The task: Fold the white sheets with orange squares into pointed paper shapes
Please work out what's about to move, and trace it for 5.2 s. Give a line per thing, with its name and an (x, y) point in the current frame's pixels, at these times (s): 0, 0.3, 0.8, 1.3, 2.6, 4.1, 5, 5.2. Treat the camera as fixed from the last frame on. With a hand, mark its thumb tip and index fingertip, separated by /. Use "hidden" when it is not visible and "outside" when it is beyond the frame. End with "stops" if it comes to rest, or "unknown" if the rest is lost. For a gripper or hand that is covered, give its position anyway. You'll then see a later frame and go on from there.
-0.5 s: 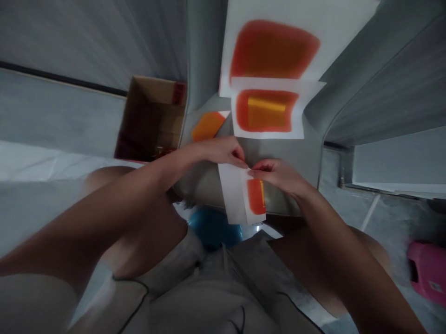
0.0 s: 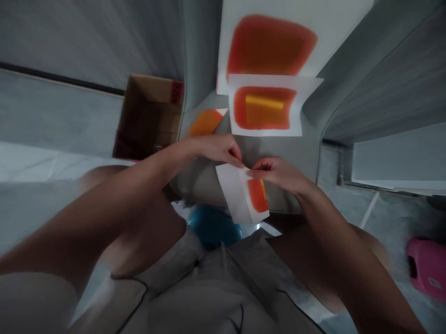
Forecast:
partly folded white paper with orange patch: (244, 194) (245, 194) (242, 192) (244, 192) (250, 190) (243, 179) stops
left hand: (242, 167)/(239, 169) (243, 169)/(239, 170) (239, 166)/(234, 166) (241, 165)/(236, 166) (249, 162)/(247, 163) (251, 146)/(249, 148) (248, 159)/(252, 159) (247, 159)/(250, 161)
right hand: (244, 172)/(251, 176) (247, 172)/(253, 178) (247, 172)/(257, 179) (251, 171)/(255, 177) (248, 166)/(248, 173) (263, 162)/(261, 151) stops

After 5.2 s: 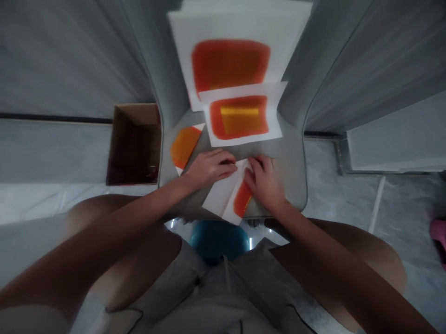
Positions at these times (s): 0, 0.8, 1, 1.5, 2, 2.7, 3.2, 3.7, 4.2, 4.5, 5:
left hand: (231, 169)/(235, 171) (234, 170)/(236, 172) (234, 171)/(236, 172) (240, 161)/(235, 161) (240, 165)/(235, 163) (238, 167)/(233, 162) (236, 167)/(233, 161) (238, 168)/(234, 159) (233, 176)/(243, 162) (230, 180)/(237, 164) (222, 182)/(230, 161)
right hand: (248, 170)/(246, 157) (248, 159)/(244, 157) (246, 160)/(246, 156) (245, 163)/(245, 157) (246, 167)/(241, 160) stops

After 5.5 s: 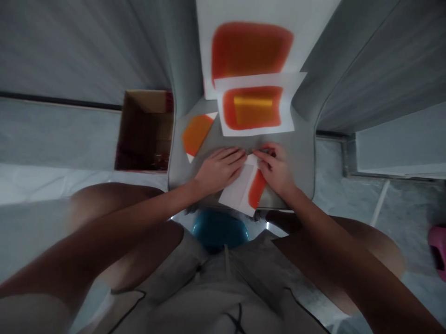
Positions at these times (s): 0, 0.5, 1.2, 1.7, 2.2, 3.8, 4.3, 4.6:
partly folded white paper with orange patch: (245, 185) (246, 186) (243, 184) (247, 177) (249, 176) (248, 172) (245, 192) (230, 178)
left hand: (241, 168)/(248, 157) (246, 164)/(244, 165) (246, 153)/(241, 151) (251, 147)/(243, 151) (254, 147)/(239, 156) (241, 153)/(234, 157) (220, 183)/(220, 180) (207, 182)/(207, 180)
right hand: (262, 159)/(250, 151) (262, 155)/(258, 147) (251, 158)/(256, 157) (249, 149)/(257, 150) (250, 147)/(261, 149) (249, 147)/(253, 152) (225, 177)/(221, 179) (262, 177)/(254, 167)

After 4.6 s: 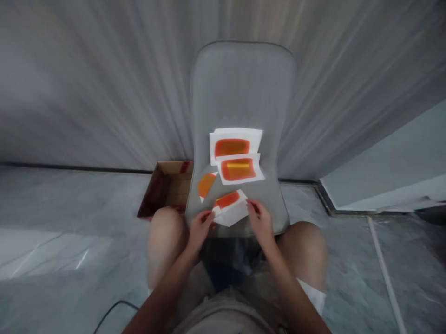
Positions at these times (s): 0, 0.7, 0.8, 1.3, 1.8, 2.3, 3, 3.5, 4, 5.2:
left hand: (215, 212)/(215, 213) (222, 228)/(217, 228) (228, 232)/(229, 228) (236, 222)/(241, 210) (238, 217)/(241, 205) (238, 211)/(237, 195) (239, 212)/(235, 189) (240, 211)/(236, 191) (241, 211)/(237, 191) (234, 202)/(237, 190)
right hand: (248, 203)/(244, 200) (238, 226)/(237, 234) (237, 226)/(236, 232) (246, 198)/(245, 201) (242, 192)/(242, 192) (241, 196)/(236, 191) (239, 198)/(234, 194) (239, 199)/(234, 194) (237, 199)/(234, 194) (236, 201)/(233, 193)

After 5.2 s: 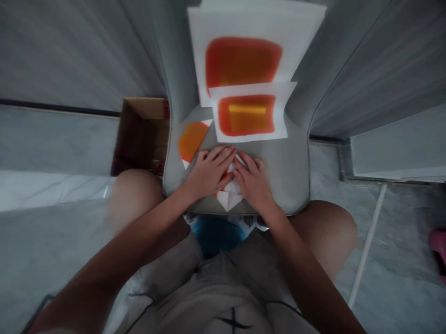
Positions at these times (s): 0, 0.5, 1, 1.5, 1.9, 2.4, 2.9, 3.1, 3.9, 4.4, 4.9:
left hand: (233, 172)/(238, 153) (235, 173)/(241, 154) (236, 175)/(239, 153) (235, 168)/(237, 150) (232, 163)/(234, 147) (221, 160)/(211, 156) (224, 160)/(214, 156) (222, 152)/(216, 149) (230, 153)/(231, 152) (231, 153)/(230, 151) (229, 159)/(236, 155)
right hand: (235, 170)/(231, 156) (240, 169)/(234, 156) (248, 178)/(244, 167) (249, 177)/(246, 167) (249, 177)/(245, 167) (236, 155)/(237, 158) (232, 157)/(236, 160) (236, 152)/(241, 156) (247, 166)/(243, 157) (244, 168)/(237, 165) (244, 167)/(238, 164)

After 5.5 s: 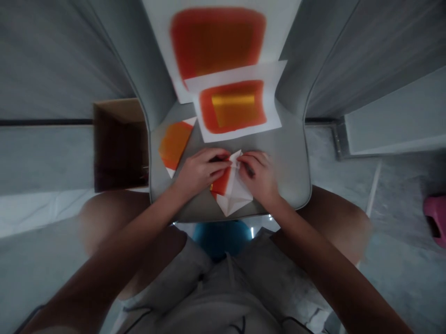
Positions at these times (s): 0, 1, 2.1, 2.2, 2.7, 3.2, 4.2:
left hand: (224, 167)/(232, 167) (224, 177)/(233, 168) (222, 177)/(234, 168) (222, 177)/(233, 168) (223, 177)/(234, 167) (225, 177)/(234, 166) (227, 157)/(225, 160)
right hand: (241, 163)/(234, 160) (242, 156)/(239, 141) (241, 147)/(235, 147) (238, 146)/(235, 148) (234, 154)/(241, 152) (235, 157)/(236, 155) (226, 153)/(235, 155)

